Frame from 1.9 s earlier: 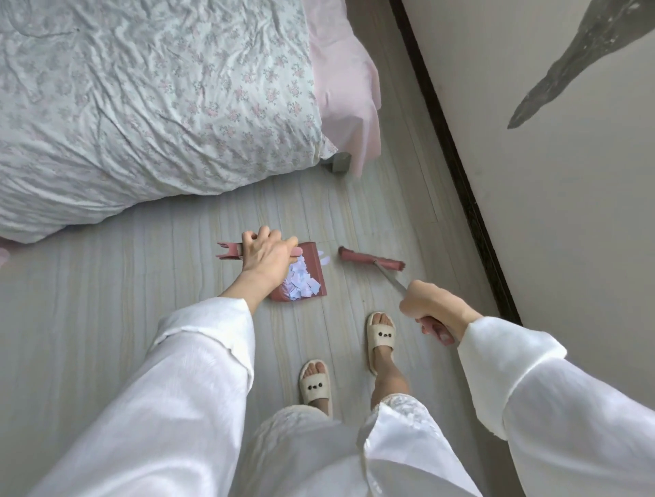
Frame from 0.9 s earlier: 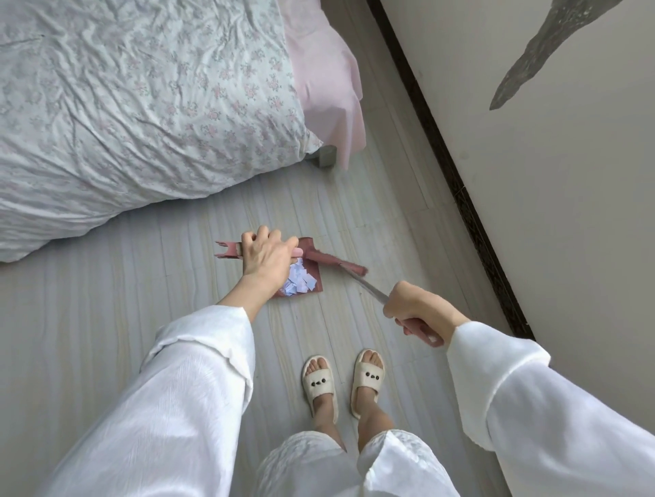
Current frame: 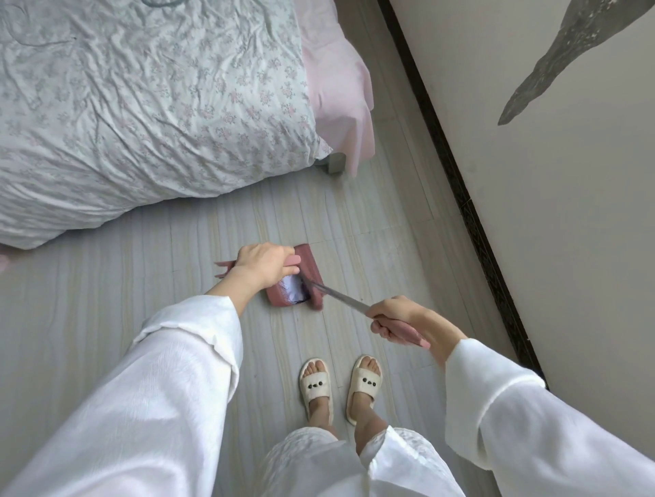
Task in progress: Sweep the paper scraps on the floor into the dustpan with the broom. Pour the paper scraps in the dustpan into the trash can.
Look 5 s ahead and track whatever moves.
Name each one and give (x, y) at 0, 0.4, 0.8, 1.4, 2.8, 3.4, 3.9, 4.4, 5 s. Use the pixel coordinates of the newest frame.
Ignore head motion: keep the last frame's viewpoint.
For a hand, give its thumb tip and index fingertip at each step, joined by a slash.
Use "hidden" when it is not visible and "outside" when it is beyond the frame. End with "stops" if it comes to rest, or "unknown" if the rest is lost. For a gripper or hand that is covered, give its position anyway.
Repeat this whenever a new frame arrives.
pink broom with metal pole: (346, 299) (353, 299) (293, 292) outside hidden hidden hidden outside hidden
pink long-handled dustpan: (290, 281) (290, 299) (244, 299) outside hidden hidden hidden hidden hidden
pile of pale purple paper scraps: (294, 289) (295, 296) (259, 289) (74, 363) outside hidden hidden outside hidden
left hand: (299, 262)/(288, 256) (289, 263)/(279, 258) (221, 286)/(207, 287) outside unknown
right hand: (371, 316)/(373, 318) (380, 312)/(384, 317) (326, 291)/(328, 295) (48, 383)/(59, 389) unknown

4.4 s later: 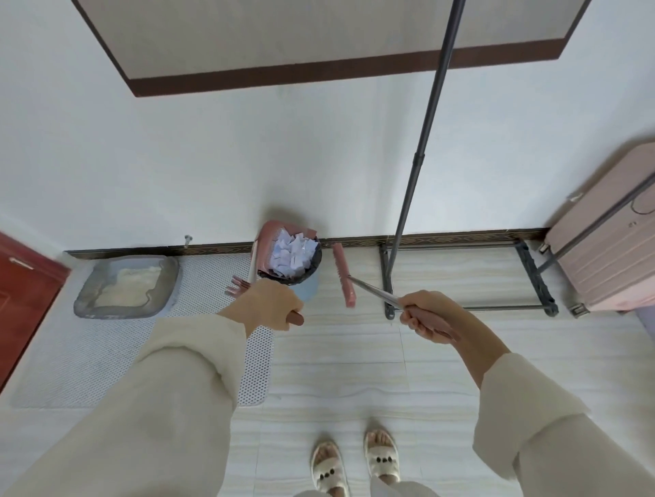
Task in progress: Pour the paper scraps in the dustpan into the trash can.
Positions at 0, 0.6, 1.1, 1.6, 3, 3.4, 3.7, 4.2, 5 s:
pink broom with metal pole: (377, 292) (358, 285) (366, 277) (370, 292) (350, 293) (370, 269) (377, 288) (382, 279) (342, 287)
pink long-handled dustpan: (278, 249) (277, 247) (269, 235) (283, 247) (274, 225) (263, 233) (283, 249) (283, 248) (274, 248)
pile of pale purple paper scraps: (292, 253) (286, 257) (268, 237) (277, 240) (293, 274) stops
left hand: (288, 318)/(286, 312) (272, 303)/(267, 306) (264, 325)/(258, 326) (261, 317)/(259, 317) (259, 302)/(252, 304) (274, 321)/(271, 322) (278, 320)/(275, 322) (275, 306)/(272, 309) (253, 313)/(261, 297)
right hand: (398, 305)/(398, 310) (385, 315)/(385, 316) (395, 305)/(393, 311) (402, 319)/(401, 323) (381, 317)/(378, 322) (396, 299)/(393, 305) (401, 316)/(400, 321) (418, 309)/(414, 315) (364, 312)/(361, 318)

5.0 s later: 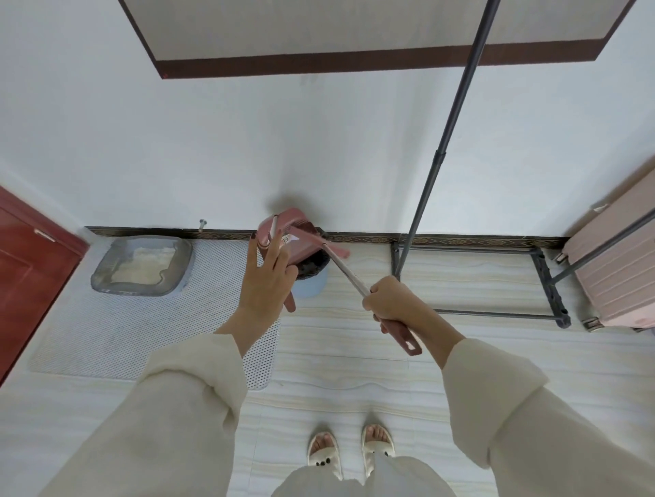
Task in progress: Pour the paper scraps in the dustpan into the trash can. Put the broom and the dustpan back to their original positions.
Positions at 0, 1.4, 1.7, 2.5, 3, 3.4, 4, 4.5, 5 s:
pink broom with metal pole: (353, 279) (352, 265) (334, 265) (335, 255) (345, 267) (347, 272) (350, 140) (405, 190) (387, 184)
pink long-handled dustpan: (289, 236) (276, 230) (274, 226) (273, 220) (276, 224) (268, 216) (302, 199) (349, 301) (309, 323)
left hand: (264, 298)/(273, 282) (264, 243)/(230, 207) (275, 251)/(270, 241) (267, 232)/(261, 221) (259, 232)/(250, 223) (245, 215)/(232, 210) (264, 102)/(255, 97) (334, 108)/(332, 109) (366, 180)/(366, 192)
right hand: (374, 304)/(370, 310) (378, 293)/(375, 300) (349, 292)/(346, 295) (356, 282)/(354, 286) (376, 284)/(374, 289) (379, 286)/(383, 289) outside/(381, 38) (394, 62)/(402, 86) (400, 113)/(408, 126)

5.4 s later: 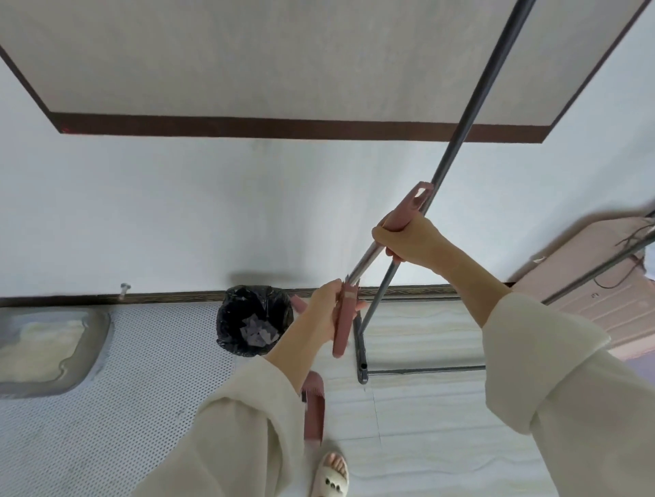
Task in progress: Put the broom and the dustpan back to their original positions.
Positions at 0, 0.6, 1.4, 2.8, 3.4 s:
pink broom with metal pole: (361, 266) (352, 225) (343, 197) (341, 191) (328, 184)
pink long-handled dustpan: (311, 402) (327, 320) (327, 284) (321, 262) (300, 265)
left hand: (343, 285)/(355, 292) (345, 246)/(354, 256) (355, 231)/(354, 237) (342, 220)/(346, 227) (308, 213)/(310, 223)
right hand: (377, 233)/(379, 241) (360, 197)/(364, 207) (357, 186)/(353, 191) (350, 179)/(352, 188) (334, 167)/(337, 170)

